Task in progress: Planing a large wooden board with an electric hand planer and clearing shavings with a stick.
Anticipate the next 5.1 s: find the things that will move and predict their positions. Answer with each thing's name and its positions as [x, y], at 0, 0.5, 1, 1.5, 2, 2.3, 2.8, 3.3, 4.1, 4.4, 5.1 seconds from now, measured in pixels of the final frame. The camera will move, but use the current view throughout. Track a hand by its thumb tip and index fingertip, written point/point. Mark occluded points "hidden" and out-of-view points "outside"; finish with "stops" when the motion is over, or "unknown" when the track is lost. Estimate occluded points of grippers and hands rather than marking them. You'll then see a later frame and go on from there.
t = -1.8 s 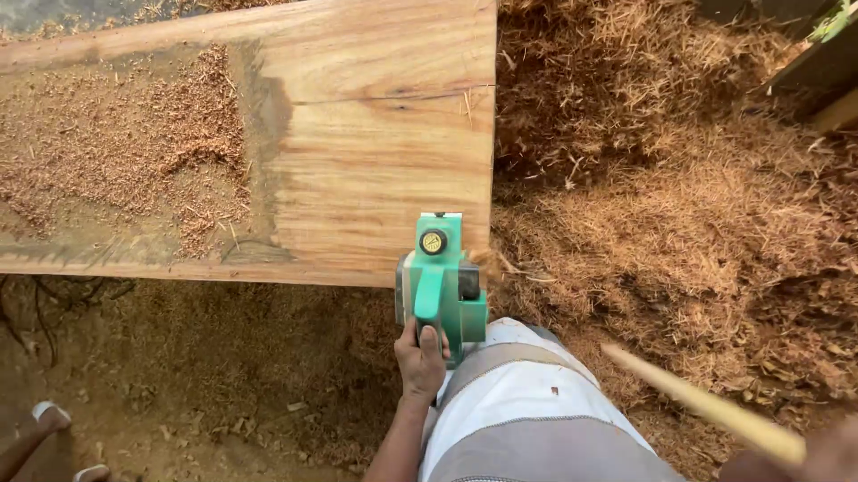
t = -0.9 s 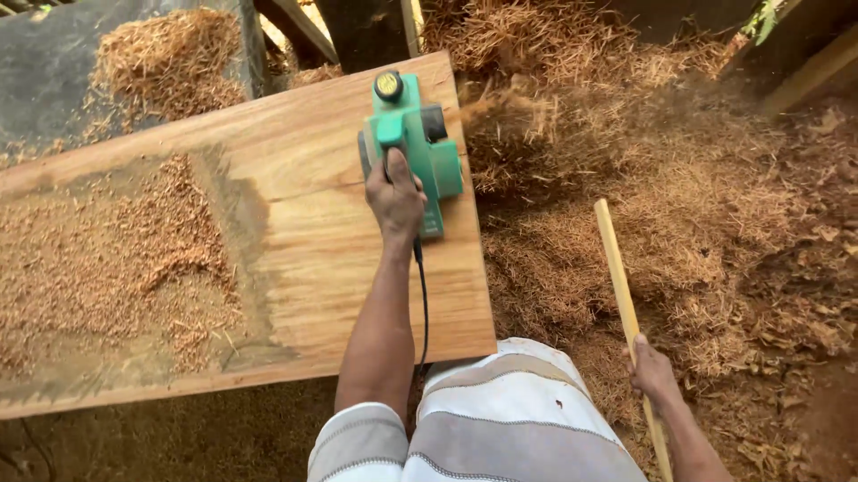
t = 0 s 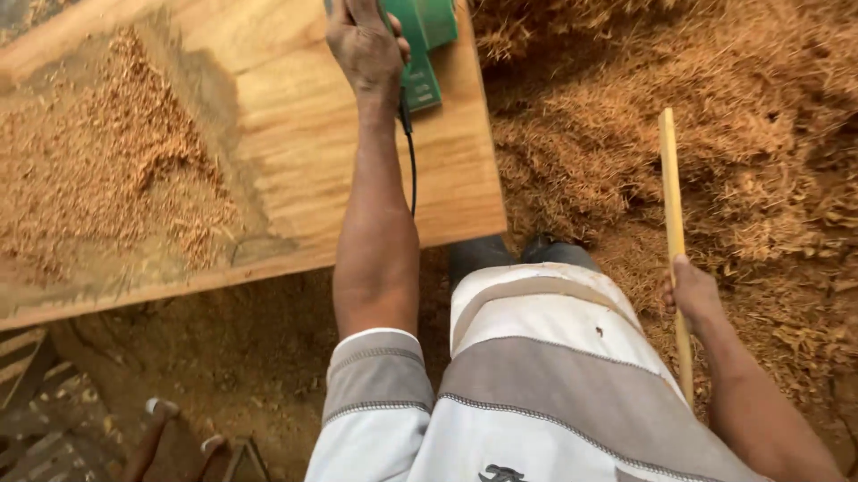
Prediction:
green electric hand planer: [409, 20] [457, 228] [458, 201] [412, 47] outside outside [409, 149] [423, 286] [359, 86] outside outside
tapered wooden stick: [677, 257] [682, 262] [670, 229] [728, 153] outside [817, 65] [696, 119] [812, 210] [696, 224] [678, 234] [674, 112]
left hand: outside/[380, 7] [443, 260]/[457, 270] [447, 236]/[461, 244] [384, 64]/[402, 68] outside outside [383, 167]/[412, 188] [407, 318]/[425, 320] [327, 108]/[355, 115] outside/[315, 30] outside
right hand: [677, 258]/[664, 277] [675, 241]/[667, 268] [670, 226]/[661, 252] [715, 179]/[711, 184] outside [816, 43]/[819, 55] [653, 112]/[674, 109] [832, 223]/[848, 223] [702, 207]/[706, 217] [688, 218]/[688, 226] [649, 91]/[669, 101]

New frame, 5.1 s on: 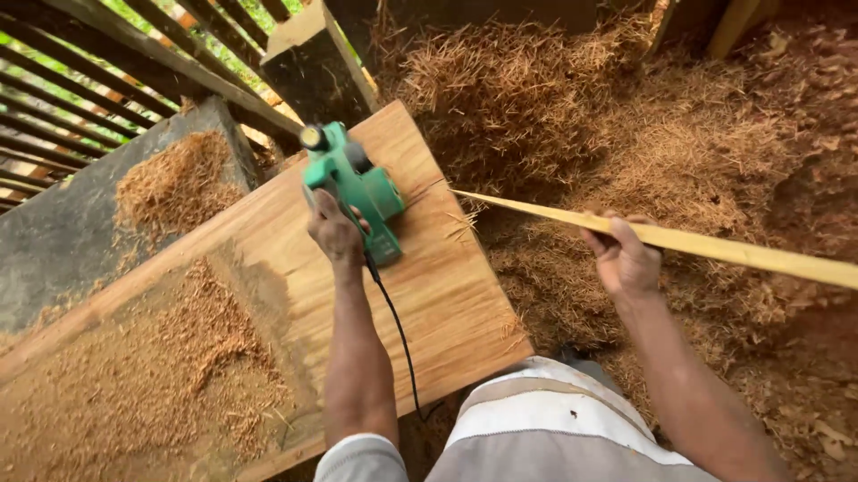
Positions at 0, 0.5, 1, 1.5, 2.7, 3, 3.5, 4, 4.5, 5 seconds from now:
green electric hand planer: [349, 187] [415, 305] [467, 397] [443, 344] [364, 205] [434, 305] [490, 391] [435, 310] [384, 228] [329, 117]
tapered wooden stick: [637, 233] [621, 242] [831, 269] [741, 300] [508, 109] [397, 241] [447, 348] [406, 284] [462, 63] [707, 321]
left hand: [315, 190]/[350, 207] [394, 323]/[419, 335] [464, 432]/[483, 437] [440, 370]/[459, 379] [353, 197]/[380, 216] [435, 321]/[457, 331] [503, 427]/[517, 415] [446, 338]/[459, 337] [390, 238]/[406, 246] [318, 102]/[344, 125]
right hand: [612, 223]/[630, 226] [568, 249]/[586, 240] [850, 265]/[849, 270] [721, 289]/[730, 292] [503, 159]/[510, 151] [406, 260]/[407, 246] [454, 363]/[464, 331] [418, 289]/[422, 271] [440, 111]/[448, 87] [681, 325]/[692, 339]

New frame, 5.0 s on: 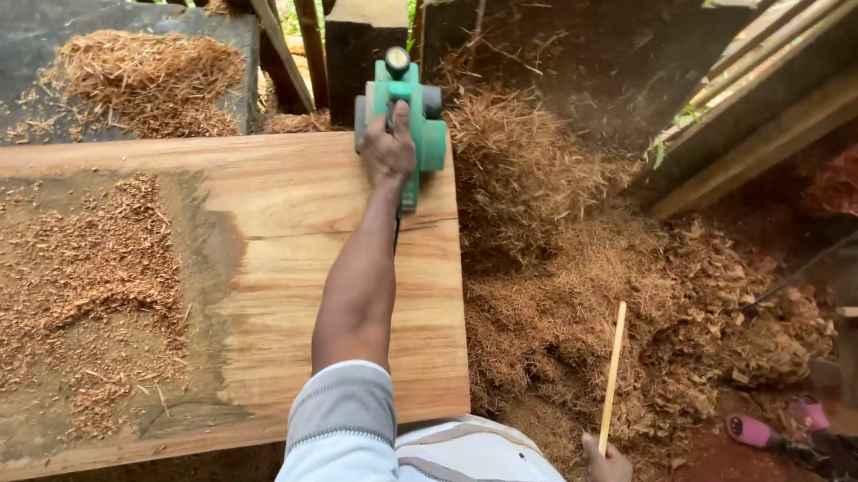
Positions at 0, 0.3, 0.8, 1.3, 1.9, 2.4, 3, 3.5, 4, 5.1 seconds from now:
green electric hand planer: [399, 123] [410, 176] [434, 377] [445, 400] [433, 218] [423, 120] [432, 339] [416, 433] [412, 297] [422, 247]
tapered wooden stick: [605, 435] [606, 464] [598, 402] [588, 419] [591, 416] [594, 445] [595, 455] [570, 420] [580, 418] [599, 465]
left hand: [402, 107]/[404, 136] [430, 173]/[408, 170] [449, 403]/[431, 395] [457, 424]/[439, 413] [436, 222]/[416, 205] [425, 121]/[390, 82] [431, 356]/[420, 354] [420, 468]/[406, 457] [409, 305]/[401, 301] [422, 253]/[406, 239]
right hand: [585, 432]/[587, 446] [594, 454]/[588, 475] [587, 407]/[584, 418] [579, 424]/[578, 433] [578, 418]/[570, 428] [579, 445]/[567, 465] [583, 455]/[578, 463] [560, 425]/[558, 430] [569, 418]/[564, 426] [587, 467]/[581, 475]

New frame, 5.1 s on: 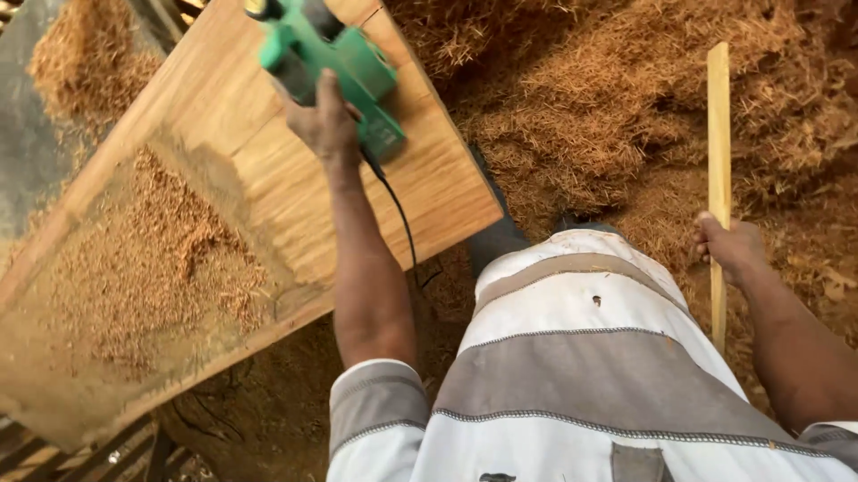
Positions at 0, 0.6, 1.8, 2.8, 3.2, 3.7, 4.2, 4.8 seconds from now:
green electric hand planer: [326, 63] [473, 256] outside [470, 253] [449, 211] [347, 73] outside [362, 86]
tapered wooden stick: [720, 208] [708, 186] [704, 173] [707, 167] [690, 137] [666, 116] [669, 113] [689, 153]
left hand: [325, 71]/[305, 64] [491, 287]/[477, 282] outside [500, 281]/[483, 282] [478, 233]/[467, 236] [376, 79]/[375, 86] outside [392, 90]/[364, 91]
right hand: [701, 215]/[696, 227] [691, 195]/[692, 205] [686, 174]/[678, 187] [693, 186]/[700, 201] [680, 161]/[684, 172] [658, 142]/[655, 156] [656, 141]/[649, 157] [680, 181]/[682, 192]

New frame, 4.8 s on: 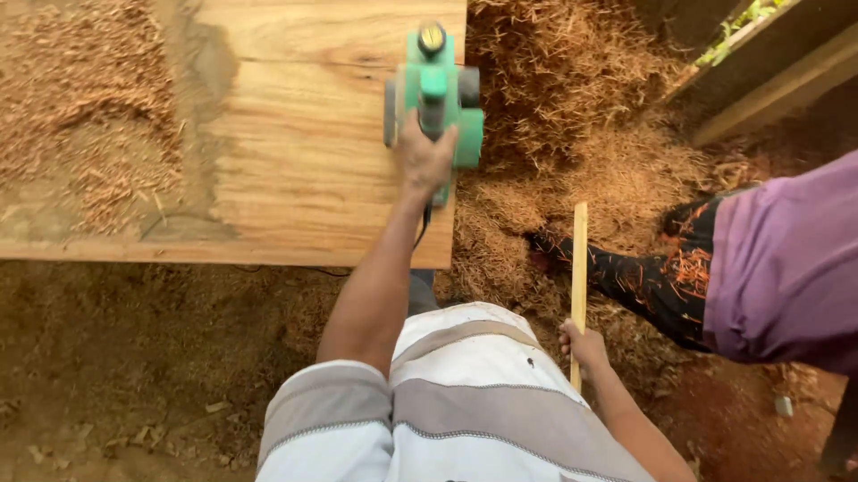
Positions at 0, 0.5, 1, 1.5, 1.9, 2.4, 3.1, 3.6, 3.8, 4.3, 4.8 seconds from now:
green electric hand planer: [432, 107] [429, 286] [436, 157] [440, 1] outside [402, 123] [379, 244] [385, 72] [384, 4] outside [425, 161]
tapered wooden stick: [578, 305] [563, 292] [584, 276] [583, 262] [580, 280] [570, 277] [547, 269] [552, 256] [551, 261] [573, 292] [580, 299]
left hand: [455, 127]/[426, 111] [446, 321]/[429, 320] [452, 179]/[444, 174] [458, 18]/[441, 19] outside [400, 129]/[405, 164] [376, 276]/[387, 291] [377, 71]/[386, 110] outside/[377, 30] outside [401, 173]/[415, 201]
right hand: [565, 321]/[561, 330] [555, 306]/[555, 319] [573, 294]/[568, 303] [570, 274]/[562, 284] [566, 290]/[558, 301] [559, 291]/[554, 299] [542, 283]/[540, 295] [541, 264]/[535, 279] [541, 264]/[535, 277] [559, 296]/[553, 305] [567, 303]/[563, 316]

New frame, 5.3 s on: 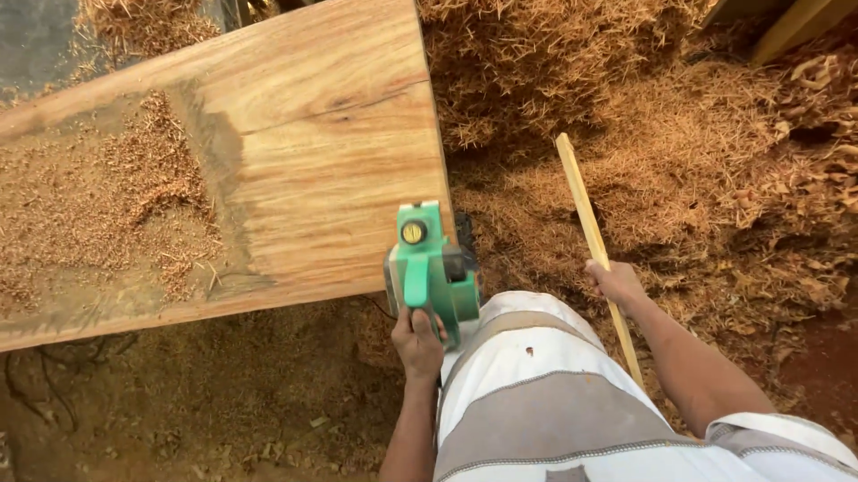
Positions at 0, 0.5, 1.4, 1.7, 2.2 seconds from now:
green electric hand planer: [429, 274] [397, 126] [391, 69] [396, 163] [416, 315]
tapered wooden stick: [599, 258] [627, 276] [627, 324] [626, 304] [607, 289]
left hand: [414, 312]/[434, 324] [377, 131]/[399, 155] [353, 39]/[372, 63] [373, 177]/[390, 196] [402, 355]/[416, 356]
right hand: [590, 267]/[591, 283] [615, 282]/[609, 295] [612, 333]/[606, 344] [612, 314]/[610, 324] [596, 297]/[597, 307]

